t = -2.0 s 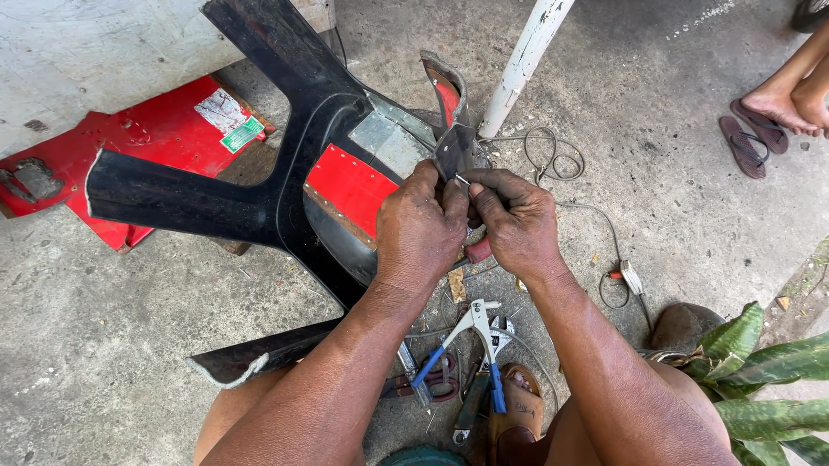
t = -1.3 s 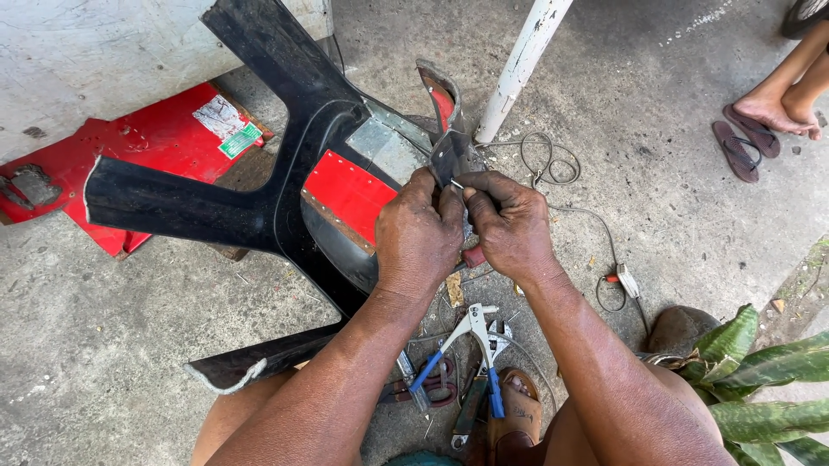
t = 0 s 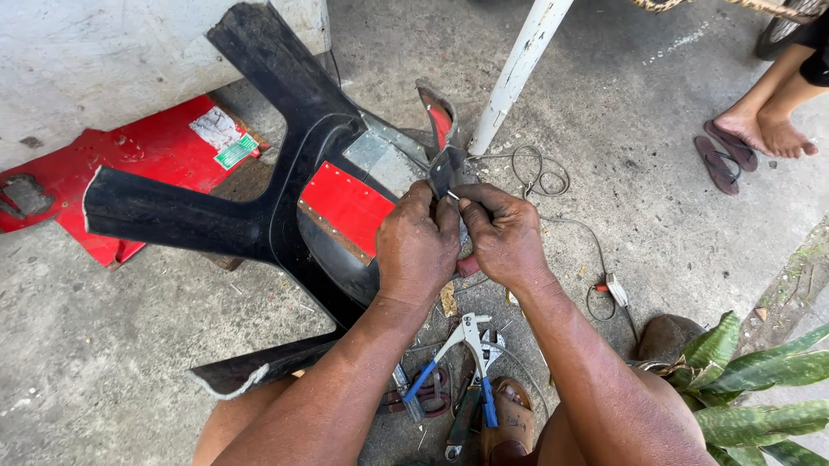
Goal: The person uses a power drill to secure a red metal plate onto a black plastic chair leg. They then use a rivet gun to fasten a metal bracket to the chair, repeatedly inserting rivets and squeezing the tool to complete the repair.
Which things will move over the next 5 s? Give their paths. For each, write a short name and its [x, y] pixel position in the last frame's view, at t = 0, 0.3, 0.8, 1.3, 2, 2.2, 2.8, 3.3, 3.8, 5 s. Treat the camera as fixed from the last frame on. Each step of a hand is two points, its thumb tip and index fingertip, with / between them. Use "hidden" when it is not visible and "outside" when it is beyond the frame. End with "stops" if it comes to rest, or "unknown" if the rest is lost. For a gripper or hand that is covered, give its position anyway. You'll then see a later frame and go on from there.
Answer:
black plastic chair with red patch: [315, 205] [316, 199] [327, 184] [322, 184] [314, 175] [321, 173] [327, 167] [313, 182] [321, 184] [312, 192]
white rivet gun with blue handles: [462, 349] [462, 349] [462, 349] [462, 349] [462, 349] [462, 349] [449, 339] [583, 261] [656, 279] [680, 319]
left hand: [444, 200]/[441, 200] [448, 201]/[442, 200] [419, 193]/[432, 189] [438, 185]/[442, 196] [436, 188]/[431, 195] [438, 189]/[439, 192] [439, 187]/[443, 195] [445, 178]/[441, 189] [442, 183]/[444, 191] [443, 187]/[449, 184]
right hand: [461, 203]/[447, 194] [467, 197]/[454, 191] [457, 194]/[453, 201] [459, 198]/[454, 196] [475, 289]/[476, 297] [434, 379]/[472, 357] [455, 380]/[461, 376] [562, 307]/[576, 297] [591, 277]/[602, 258] [743, 271]/[636, 227]

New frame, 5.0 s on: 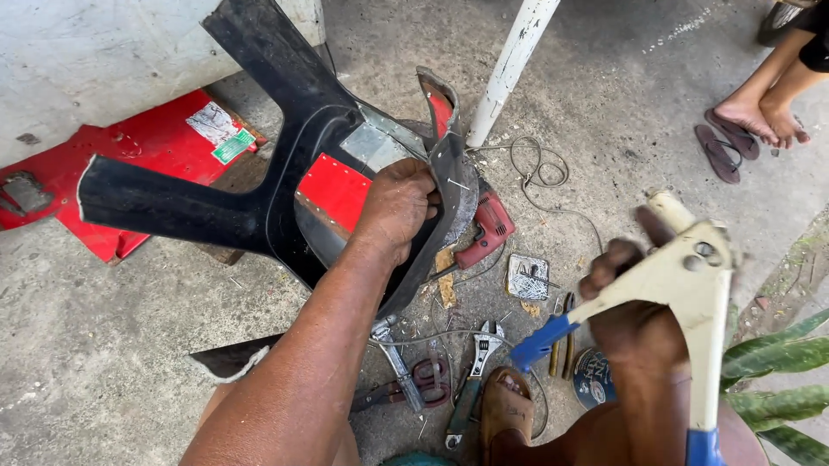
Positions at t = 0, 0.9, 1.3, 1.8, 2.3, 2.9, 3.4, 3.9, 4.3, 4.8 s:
white rivet gun with blue handles: [667, 311] [512, 293] [503, 279] [497, 273] [486, 275] [480, 277] [487, 270] [490, 277] [494, 273] [500, 286]
left hand: [437, 181]/[443, 178] [443, 175]/[453, 174] [448, 173]/[463, 174] [444, 175]/[457, 179] [444, 178]/[454, 175] [445, 179]/[454, 178] [445, 176]/[455, 177] [451, 174]/[456, 180] [460, 168]/[462, 178] [447, 185]/[452, 184]
right hand: [734, 262]/[628, 218] [534, 253]/[521, 232] [521, 237]/[505, 226] [509, 236]/[497, 220] [491, 223]/[485, 213] [494, 214]/[494, 217] [506, 223]/[500, 206] [490, 233]/[465, 232] [505, 237]/[505, 230] [473, 270]/[456, 254]

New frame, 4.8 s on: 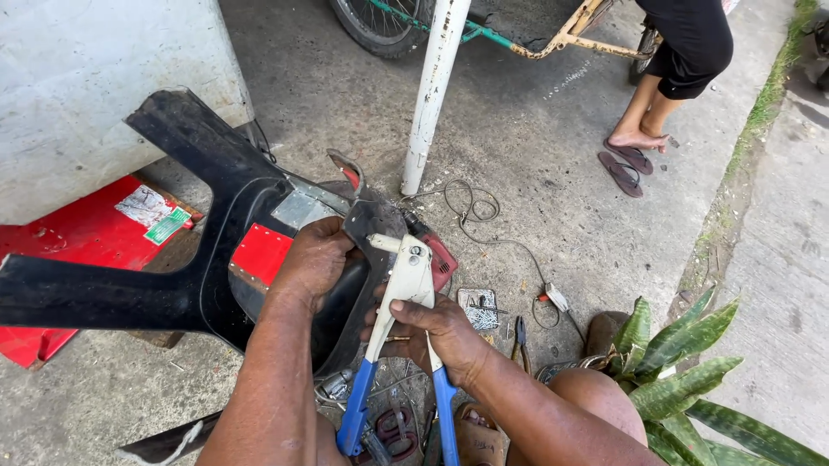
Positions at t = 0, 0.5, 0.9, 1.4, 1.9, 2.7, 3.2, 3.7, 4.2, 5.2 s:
white rivet gun with blue handles: [402, 317] [387, 308] [384, 306] [409, 306] [403, 302] [402, 304] [402, 302] [399, 305] [396, 311] [453, 351]
left hand: [364, 236]/[367, 235] [351, 230]/[358, 229] [350, 225]/[354, 230] [364, 224]/[372, 234] [356, 219]/[361, 232] [357, 228]/[363, 237] [356, 225]/[363, 233] [347, 220]/[361, 227] [332, 193]/[363, 222] [360, 236]/[359, 239]
right hand: [390, 308]/[378, 296] [363, 288]/[367, 295] [359, 279]/[365, 292] [419, 254]/[422, 262] [412, 251]/[397, 275] [395, 311]/[409, 252] [384, 307]/[389, 276] [383, 307]/[376, 294] [377, 284]/[376, 296] [441, 336]/[440, 340]

